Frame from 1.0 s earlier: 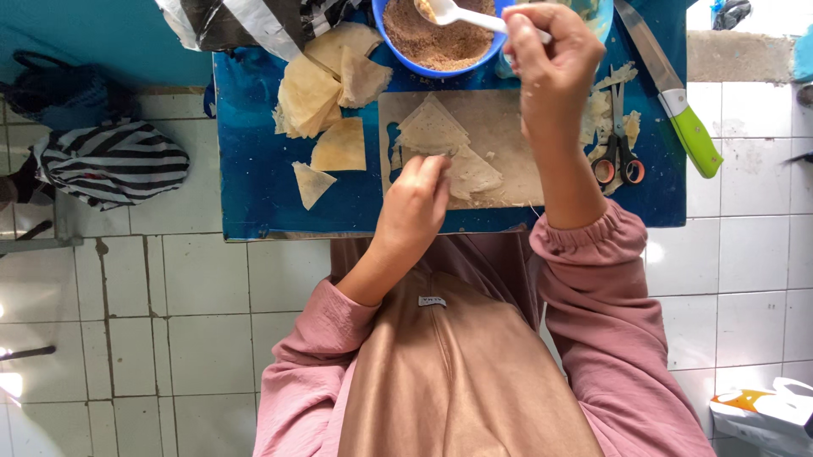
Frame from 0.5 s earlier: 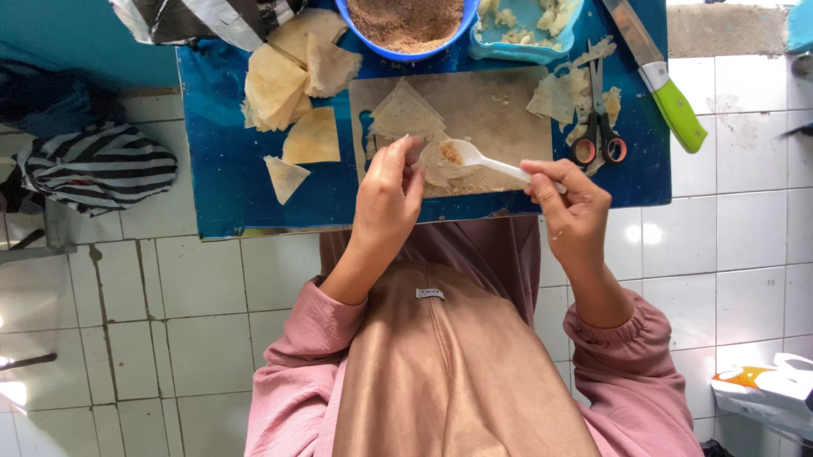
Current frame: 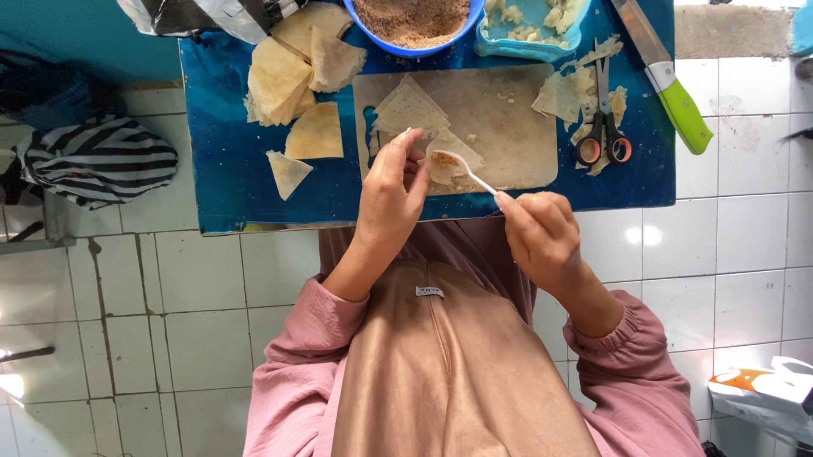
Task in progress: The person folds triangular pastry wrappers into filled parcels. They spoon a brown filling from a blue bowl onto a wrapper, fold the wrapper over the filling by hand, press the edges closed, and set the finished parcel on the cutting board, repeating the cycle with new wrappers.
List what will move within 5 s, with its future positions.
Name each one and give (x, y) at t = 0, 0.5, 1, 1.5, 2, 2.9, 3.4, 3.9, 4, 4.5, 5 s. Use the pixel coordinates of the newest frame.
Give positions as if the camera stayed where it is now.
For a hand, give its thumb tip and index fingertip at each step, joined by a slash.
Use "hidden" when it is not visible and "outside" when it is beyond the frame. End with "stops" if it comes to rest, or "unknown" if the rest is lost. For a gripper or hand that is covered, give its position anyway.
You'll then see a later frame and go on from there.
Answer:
white plastic spoon: (474, 178) (458, 38) (430, 4) stops
left hand: (426, 167)/(419, 131) (442, 163)/(435, 136) (443, 172)/(437, 158) (440, 174)/(434, 151) (436, 192)/(436, 170) (438, 172)/(434, 160) (438, 160)/(431, 152) (433, 170)/(434, 157) (439, 165)/(432, 156) (440, 164)/(448, 130) (439, 159)/(437, 145)
right hand: (508, 207)/(502, 195) (492, 68)/(492, 46) (474, 167)/(487, 159) (460, 161)/(464, 147) (461, 184)/(457, 167) (451, 165)/(457, 155) (452, 164)/(455, 150) (454, 159)/(458, 153) (456, 160)/(457, 150) (454, 162)/(455, 151) (452, 156)/(451, 145)

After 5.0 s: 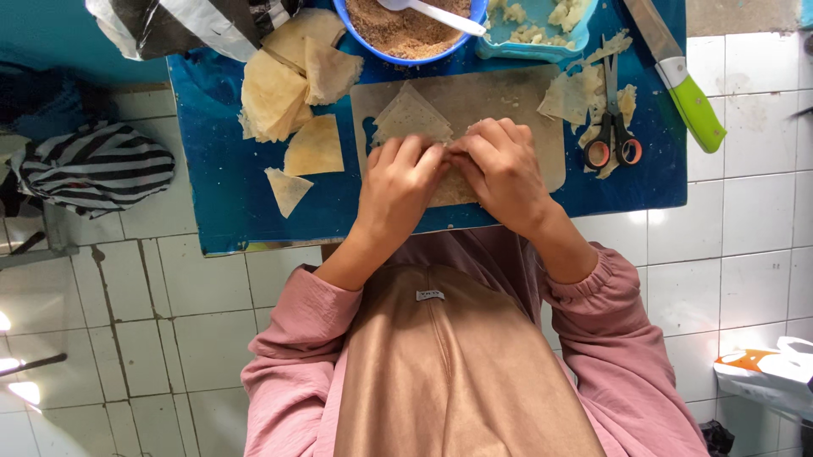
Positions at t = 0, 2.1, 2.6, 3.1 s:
left hand: (443, 165)/(441, 151) (384, 120)/(380, 100) (391, 103)/(385, 99) (390, 94)/(381, 93)
right hand: (456, 161)/(455, 150) (483, 104)/(477, 95) (469, 169)/(463, 158) (471, 158)/(461, 149)

